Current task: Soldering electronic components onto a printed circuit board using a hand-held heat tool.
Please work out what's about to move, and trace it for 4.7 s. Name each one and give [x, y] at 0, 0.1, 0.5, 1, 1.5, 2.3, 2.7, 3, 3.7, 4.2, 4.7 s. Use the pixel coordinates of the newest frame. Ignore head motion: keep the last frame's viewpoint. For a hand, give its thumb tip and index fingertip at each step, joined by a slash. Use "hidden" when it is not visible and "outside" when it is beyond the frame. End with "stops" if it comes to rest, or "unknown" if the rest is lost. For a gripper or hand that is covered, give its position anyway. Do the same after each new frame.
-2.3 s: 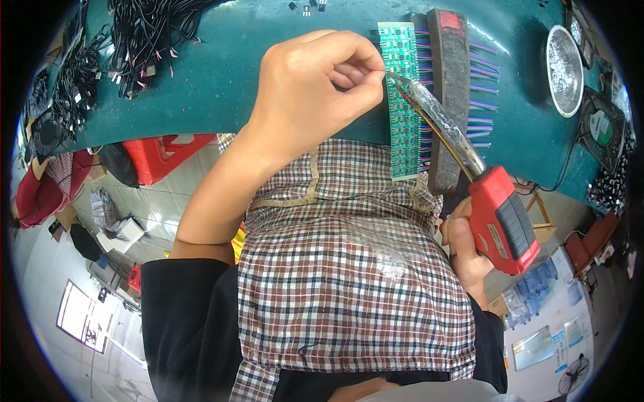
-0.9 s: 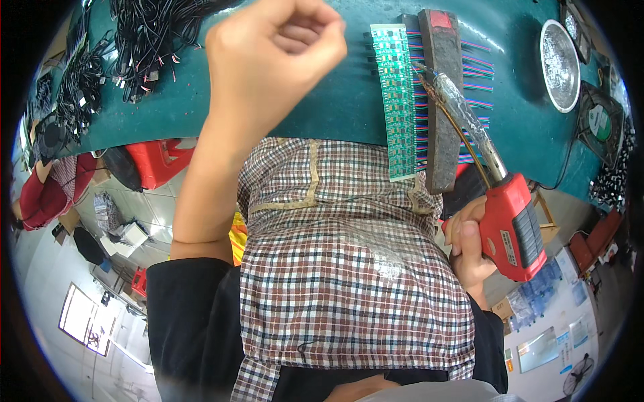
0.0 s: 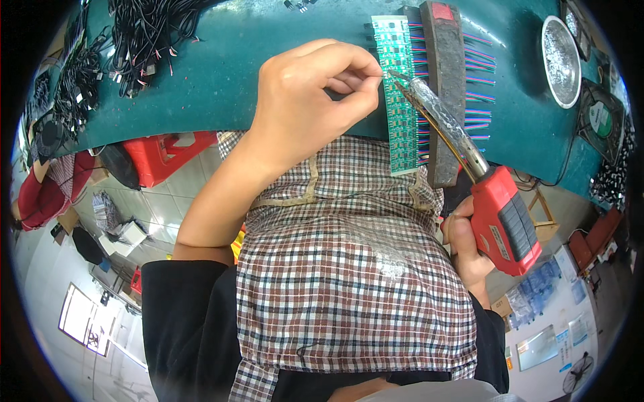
red soldering gun: [491, 191] [491, 191] [488, 188] [487, 191] [486, 192] [501, 195] [504, 194] [504, 196] [494, 197] [484, 192] [484, 195]
left hand: [368, 78]/[374, 68] [367, 78]/[373, 68] [369, 78]/[374, 69] [372, 79]/[373, 70] [370, 79]/[371, 70] [364, 78]/[368, 66] outside [325, 17]/[318, 11] [370, 88]/[371, 80] stops
right hand: [451, 218]/[460, 211] [451, 219]/[458, 213] [450, 217]/[457, 211] [447, 220]/[458, 215] [448, 221]/[458, 214] [454, 221]/[464, 207] [461, 219]/[469, 205] [465, 217]/[470, 204] [454, 223]/[462, 207] [443, 220]/[451, 218] [443, 223]/[452, 216]

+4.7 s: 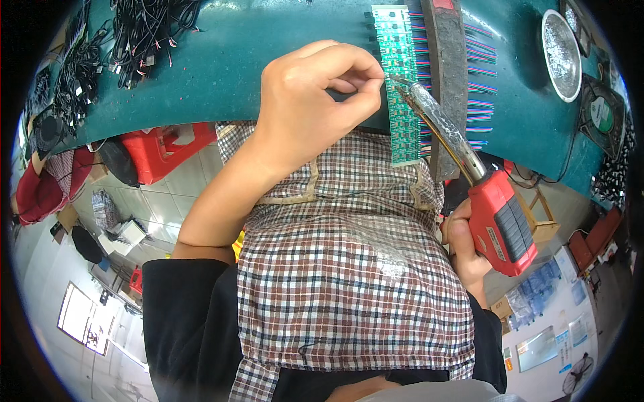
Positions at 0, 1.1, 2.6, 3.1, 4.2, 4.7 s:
red soldering gun: [489, 194] [490, 192] [505, 197] [509, 198] [487, 189] [487, 191]
right hand: [448, 222]/[457, 215] [451, 218]/[460, 216] [460, 222]/[462, 218] [462, 223]/[466, 216] [450, 219]/[458, 213] [450, 219]/[457, 215]

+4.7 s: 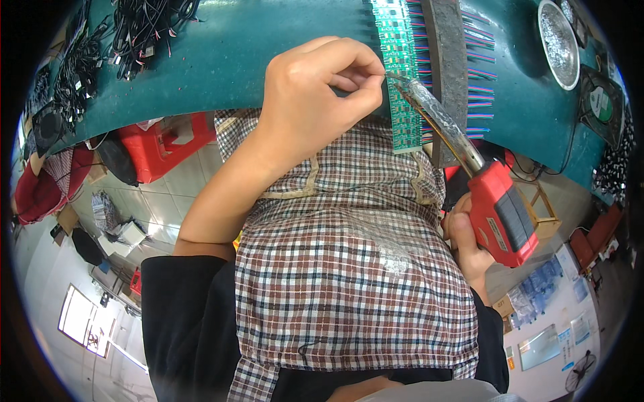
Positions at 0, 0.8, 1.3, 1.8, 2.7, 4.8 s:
red soldering gun: [489, 185] [495, 189] [504, 189] [507, 190] [504, 192] [492, 192]
right hand: [452, 213]/[459, 209] [454, 216]/[462, 208] [462, 213]/[468, 200] [464, 213]/[469, 200] [459, 217]/[467, 202] [453, 221]/[459, 215]

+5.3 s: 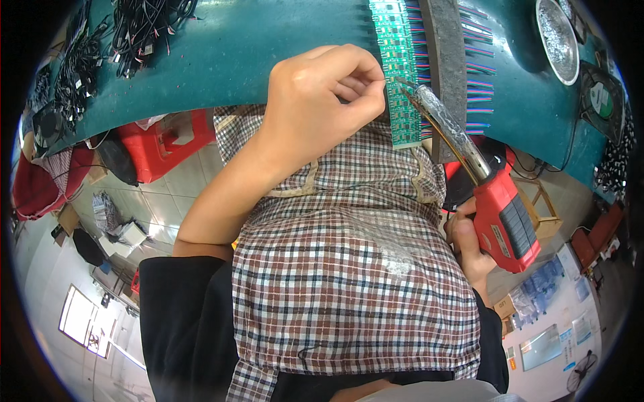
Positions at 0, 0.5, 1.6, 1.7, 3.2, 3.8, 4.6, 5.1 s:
left hand: [373, 82]/[374, 74] [371, 81]/[374, 74] outside outside [376, 85]/[378, 75] stops

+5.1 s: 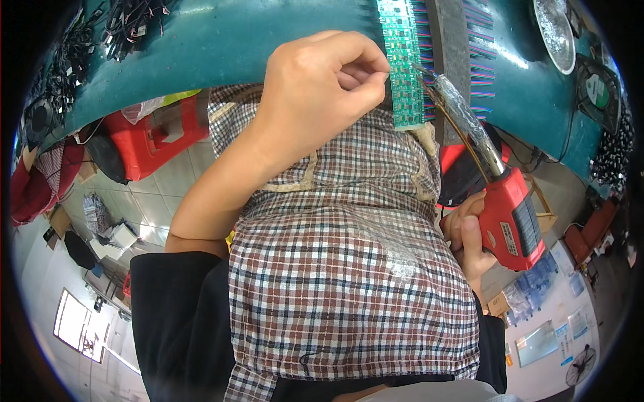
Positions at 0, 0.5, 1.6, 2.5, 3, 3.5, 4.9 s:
red soldering gun: [504, 191] [504, 194] [499, 199] [490, 194] [490, 197] [501, 194] [504, 202]
left hand: [377, 73]/[379, 65] outside [379, 85]/[382, 78] [378, 83]/[381, 76] [378, 83]/[381, 76] [377, 80]/[380, 73] [376, 83]/[375, 75]
right hand: [461, 215]/[462, 217] [466, 216]/[468, 215] [459, 222]/[463, 215] [448, 220]/[453, 210] [448, 223]/[451, 213] [459, 218]/[462, 216] [461, 221]/[462, 223]

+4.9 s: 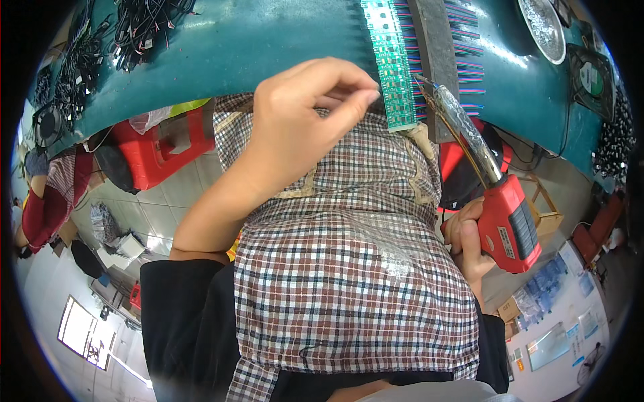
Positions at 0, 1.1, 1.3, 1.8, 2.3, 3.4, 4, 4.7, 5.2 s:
red soldering gun: [502, 197] [480, 189] [486, 193] [483, 192] [481, 193] [498, 194] [502, 190] [505, 195] [506, 201]
right hand: [460, 219]/[461, 221] [444, 220]/[453, 210] [448, 222]/[456, 206] [449, 220]/[454, 207] [445, 225]/[450, 212] [456, 219]/[459, 216] [466, 216]/[466, 216] [467, 216]/[468, 218] [466, 223]/[466, 225]

